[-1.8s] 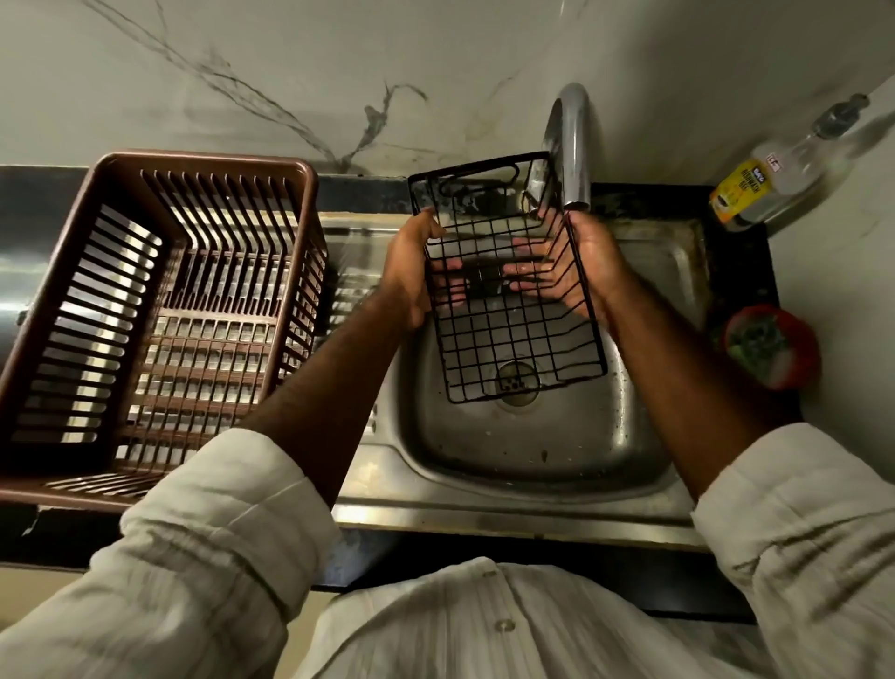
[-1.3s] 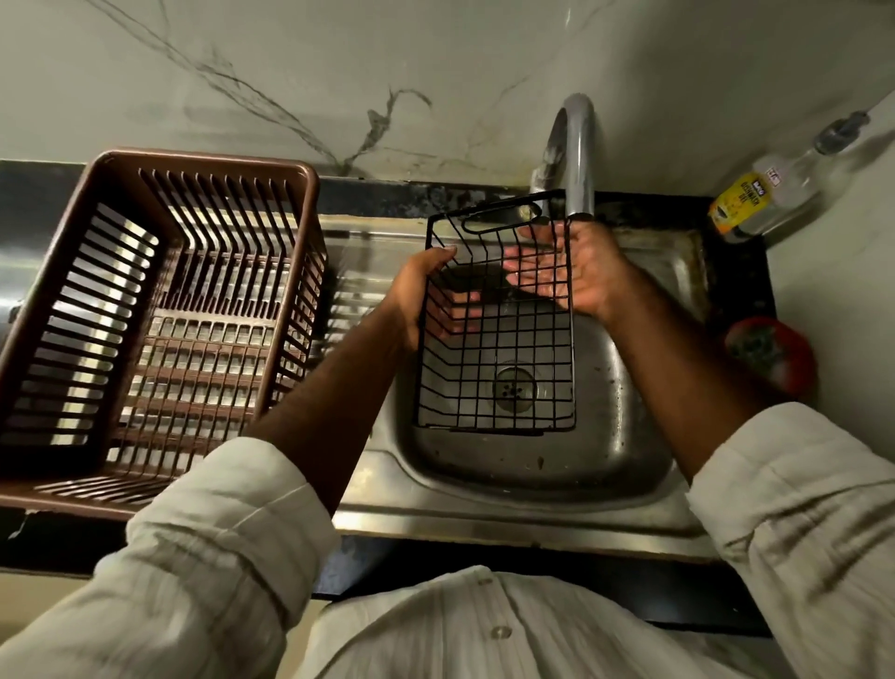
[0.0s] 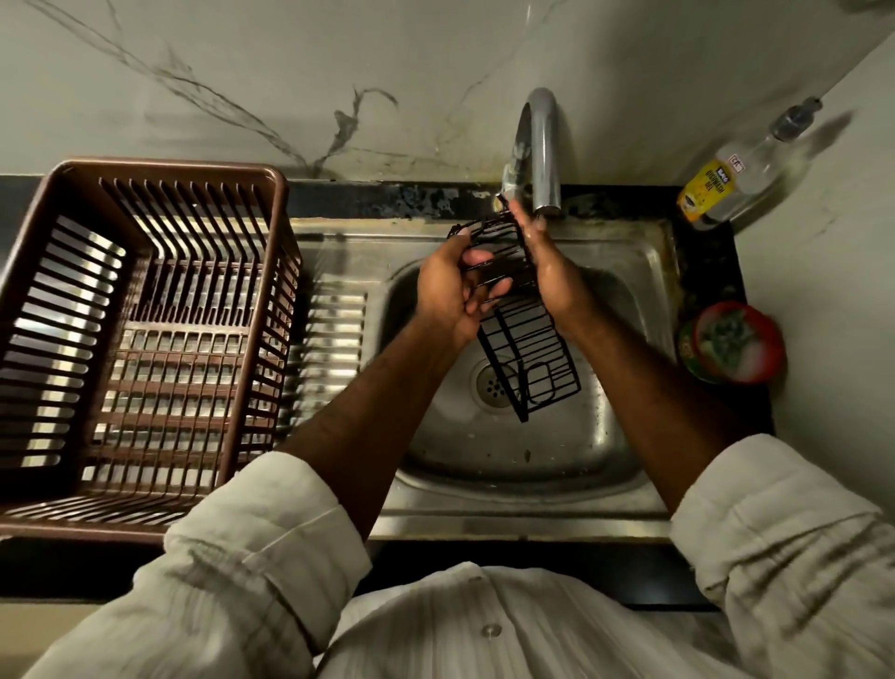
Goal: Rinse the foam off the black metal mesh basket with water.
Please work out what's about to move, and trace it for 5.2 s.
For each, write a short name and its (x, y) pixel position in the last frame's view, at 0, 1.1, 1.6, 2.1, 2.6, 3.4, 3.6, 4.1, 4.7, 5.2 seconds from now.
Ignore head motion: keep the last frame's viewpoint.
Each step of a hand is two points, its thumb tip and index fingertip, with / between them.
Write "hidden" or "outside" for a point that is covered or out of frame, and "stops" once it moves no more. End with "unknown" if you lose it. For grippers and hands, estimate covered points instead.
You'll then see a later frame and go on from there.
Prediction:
black wire mesh basket: (517, 311) (504, 309) (515, 312) (529, 331) (533, 322) (493, 319) (491, 322) (499, 321) (496, 313) (503, 305)
left hand: (471, 238)/(489, 262) (452, 242)/(456, 276) (493, 247)/(482, 220) (550, 251)/(567, 231) (535, 212)/(530, 254) (482, 226)/(490, 255) (468, 235)/(475, 263) (465, 239)/(471, 274) (456, 230)/(470, 253) (423, 213)/(417, 245)
right hand: (529, 220)/(511, 208) (525, 210)/(502, 248) (538, 228)/(528, 255) (561, 257)/(546, 275) (550, 281)/(549, 297) (504, 245)/(482, 237) (506, 247)/(489, 251) (496, 235)/(497, 269) (455, 217)/(475, 259) (529, 237)/(574, 269)

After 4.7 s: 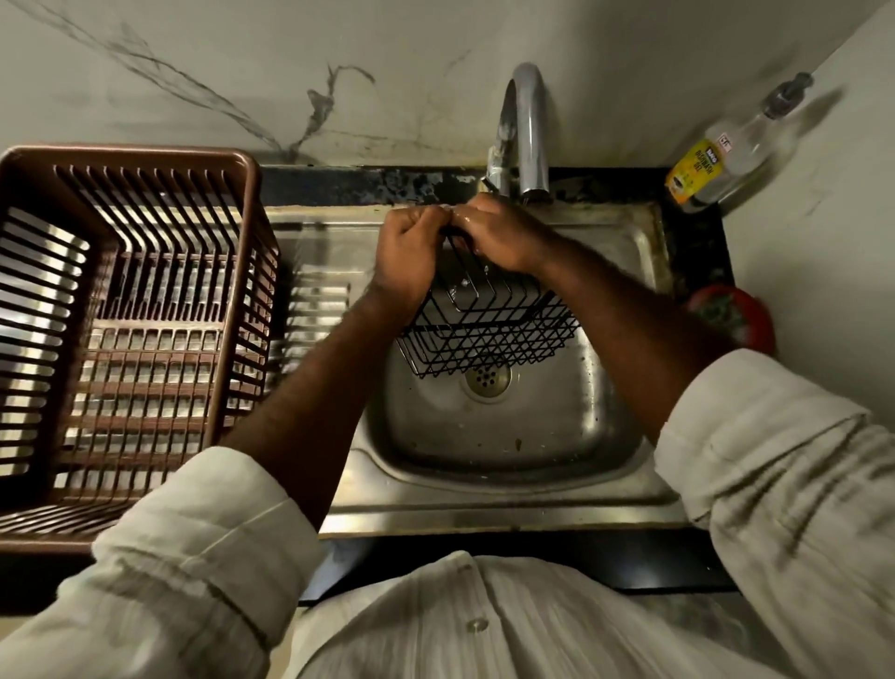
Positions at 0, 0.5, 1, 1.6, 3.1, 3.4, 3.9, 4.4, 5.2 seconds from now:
black wire mesh basket: (484, 302) (491, 294) (502, 298) (501, 296) (486, 292) (479, 297) (496, 304) (484, 275) (486, 298)
left hand: (440, 216)/(456, 240) (404, 199)/(399, 233) (484, 217)/(477, 254) (460, 215)/(481, 242) (488, 284)/(443, 242) (477, 274)/(436, 241) (486, 183)/(483, 244) (403, 189)/(400, 223) (455, 234)/(456, 276)
right hand: (438, 202)/(461, 246) (516, 222)/(563, 255) (532, 207)/(541, 231) (469, 216)/(482, 238) (507, 222)/(509, 253) (510, 221)/(512, 259) (479, 186)/(472, 215) (541, 204)/(560, 242) (483, 193)/(476, 233)

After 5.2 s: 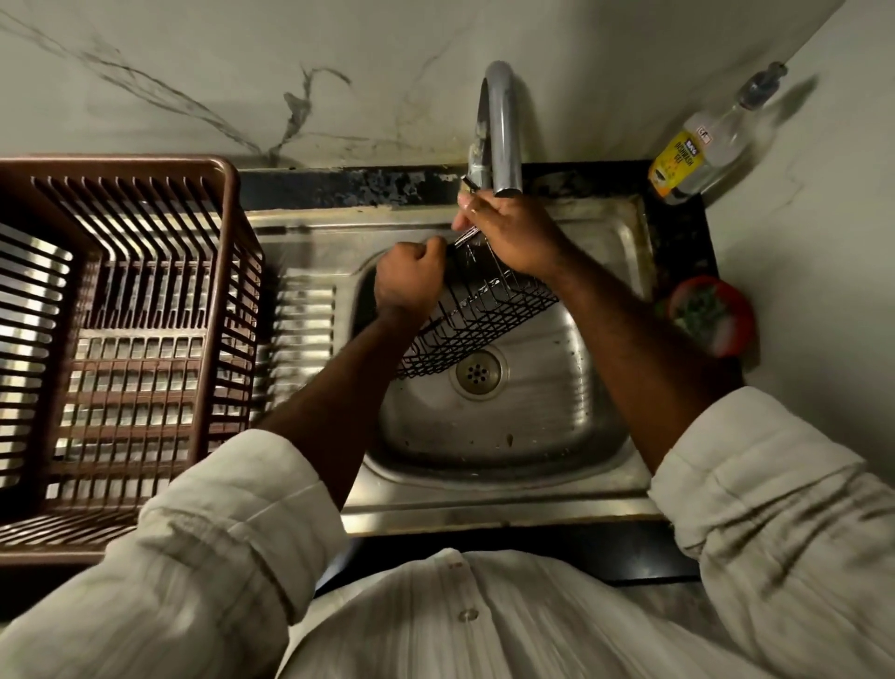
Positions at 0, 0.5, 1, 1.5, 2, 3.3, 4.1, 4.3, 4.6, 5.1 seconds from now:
black wire mesh basket: (468, 297) (442, 298) (436, 300) (424, 309) (416, 321) (429, 325) (481, 390) (483, 343) (495, 337) (477, 385)
left hand: (435, 234)/(438, 276) (378, 255)/(389, 276) (361, 265)/(383, 275) (350, 281)/(367, 292) (342, 295)/(360, 312) (340, 295)/(360, 308) (476, 355)/(443, 345) (466, 330)/(427, 313) (471, 323)/(430, 307) (462, 340)/(418, 339)
right hand: (461, 193)/(456, 233) (482, 198)/(472, 207) (490, 197)/(470, 191) (494, 189)/(496, 180) (469, 193)/(479, 177) (495, 306)/(469, 316) (523, 354)/(524, 370) (534, 331)/(529, 345) (548, 327)/(555, 310) (511, 345)/(510, 359)

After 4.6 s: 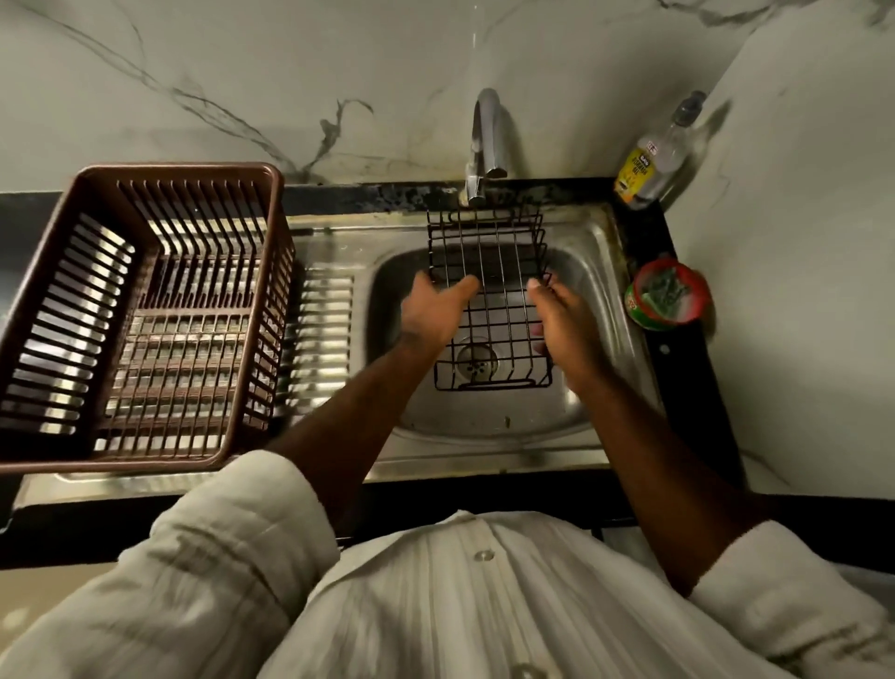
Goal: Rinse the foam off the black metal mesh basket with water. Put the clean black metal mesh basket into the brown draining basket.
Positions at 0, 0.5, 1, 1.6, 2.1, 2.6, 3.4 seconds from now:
black wire mesh basket: (489, 297) (475, 339) (470, 318) (343, 304) (119, 266) (155, 327) (150, 348)
left hand: (469, 281)/(436, 277) (462, 298)/(425, 307) (464, 281)/(422, 286) (301, 255)/(296, 258) (41, 217)/(75, 223) (105, 302)/(109, 290) (95, 326)/(91, 299)
right hand: (531, 282)/(538, 278) (502, 301)/(502, 314) (507, 303)/(512, 294) (375, 291)/(387, 279) (133, 258)/(185, 245) (181, 313)/(208, 309) (162, 340)/(208, 298)

